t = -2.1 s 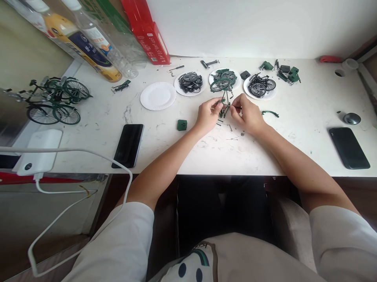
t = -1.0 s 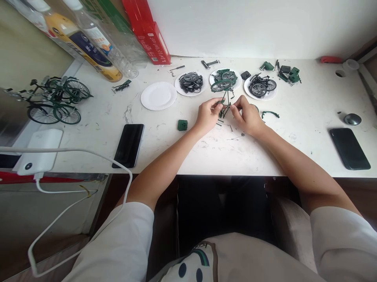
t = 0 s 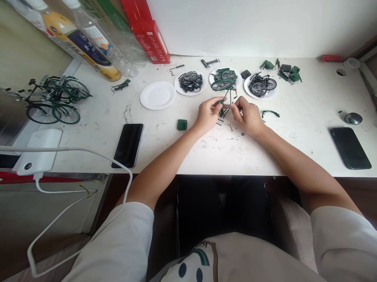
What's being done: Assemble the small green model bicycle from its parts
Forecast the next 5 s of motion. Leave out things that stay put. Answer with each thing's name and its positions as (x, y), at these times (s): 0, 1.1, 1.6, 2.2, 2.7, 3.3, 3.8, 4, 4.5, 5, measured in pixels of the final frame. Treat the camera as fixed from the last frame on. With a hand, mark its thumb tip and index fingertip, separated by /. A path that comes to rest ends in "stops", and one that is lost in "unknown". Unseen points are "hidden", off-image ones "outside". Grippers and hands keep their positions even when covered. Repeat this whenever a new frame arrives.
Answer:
small thin screwdriver: (235, 107) (235, 107) (234, 108) (233, 110) (233, 112) (231, 112) stops
right hand: (228, 107)/(231, 107) (228, 106)/(231, 107) (229, 107)/(232, 108) (227, 108)/(230, 116) (226, 108)/(230, 119) (225, 110)/(228, 114) (226, 111)/(229, 116) (226, 111)/(229, 117) (225, 109)/(227, 123) (225, 111)/(224, 116)

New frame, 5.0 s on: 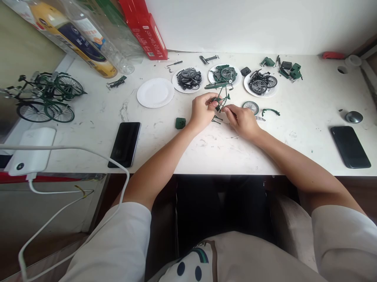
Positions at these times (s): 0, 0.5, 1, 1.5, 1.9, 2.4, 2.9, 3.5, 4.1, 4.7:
partly assembled green model bicycle: (223, 97) (222, 96) (227, 94) (235, 95) (235, 94) stops
left hand: (218, 102)/(221, 100) (223, 99)/(222, 96) (225, 104)/(226, 98) (232, 108)/(234, 102) (231, 108)/(232, 100) (232, 107)/(231, 102) (231, 108)/(231, 103) (232, 108)/(230, 102) (230, 106)/(228, 99) (231, 107)/(229, 99)
right hand: (224, 109)/(223, 114) (230, 102)/(228, 109) (226, 103)/(227, 97) (234, 97)/(231, 93) (236, 95)/(233, 93) (233, 99)/(231, 91) (234, 97)/(230, 94) (234, 98)/(230, 96) stops

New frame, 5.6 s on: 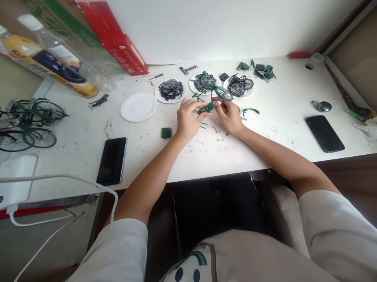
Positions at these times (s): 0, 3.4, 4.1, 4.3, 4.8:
partly assembled green model bicycle: (212, 97) (219, 102) (211, 102) (213, 100) (202, 107)
left hand: (211, 111)/(208, 105) (173, 147)/(177, 148) (175, 143)/(171, 134) (175, 143)/(172, 136) (178, 142)/(175, 134)
right hand: (212, 101)/(213, 102) (214, 108)/(220, 113) (210, 107)/(215, 113) (211, 105)/(216, 111) (202, 116)/(210, 116)

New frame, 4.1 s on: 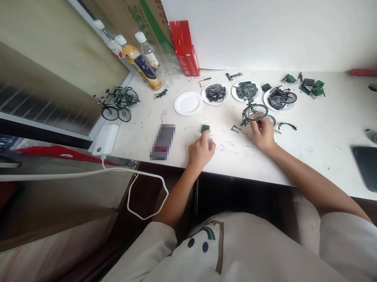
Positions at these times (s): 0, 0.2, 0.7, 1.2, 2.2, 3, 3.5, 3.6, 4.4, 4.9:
partly assembled green model bicycle: (252, 113) (255, 112) (243, 116) (244, 116) (233, 128) (231, 138) (228, 138) (227, 138) (228, 138) (232, 135)
left hand: (210, 141)/(208, 132) (211, 140)/(209, 134) (213, 140)/(211, 133) (213, 141)/(213, 134) (237, 141)/(234, 133) (242, 152)/(233, 141) (240, 146)/(234, 141) (239, 145)/(234, 139) (237, 142)/(233, 140) (241, 150)/(237, 139)
right hand: (251, 118)/(252, 123) (253, 117)/(253, 121) (242, 124)/(247, 124) (244, 123)/(247, 124) (234, 139)/(236, 133) (239, 148)/(238, 143) stops

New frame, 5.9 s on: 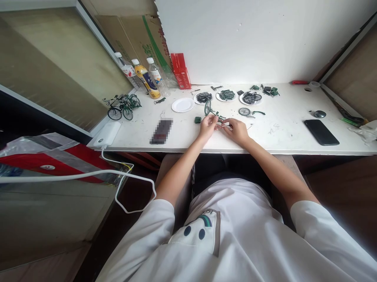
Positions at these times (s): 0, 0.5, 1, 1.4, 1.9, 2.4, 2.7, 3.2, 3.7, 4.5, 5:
right hand: (223, 126)/(222, 123) (223, 126)/(222, 123) (224, 126)/(224, 123) (223, 127)/(223, 124) (224, 127)/(223, 124) (224, 128)/(223, 125) (223, 128)/(223, 125) (223, 128)/(223, 126) (223, 129)/(224, 127) (226, 121)/(226, 123) (225, 120)/(230, 122)

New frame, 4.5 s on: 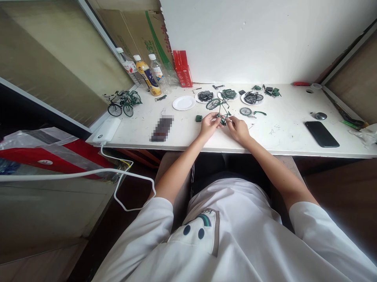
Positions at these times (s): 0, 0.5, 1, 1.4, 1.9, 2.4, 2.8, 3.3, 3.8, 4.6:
partly assembled green model bicycle: (220, 109) (220, 111) (227, 113) (222, 115) (219, 114) (221, 115) stops
right hand: (227, 120)/(227, 123) (227, 119)/(231, 121) (226, 121)/(229, 120) (222, 126)/(225, 120) (229, 116)/(226, 113) (228, 117)/(226, 119) (228, 117)/(227, 120) (228, 117)/(227, 120) (228, 117)/(227, 120) (229, 116)/(229, 125)

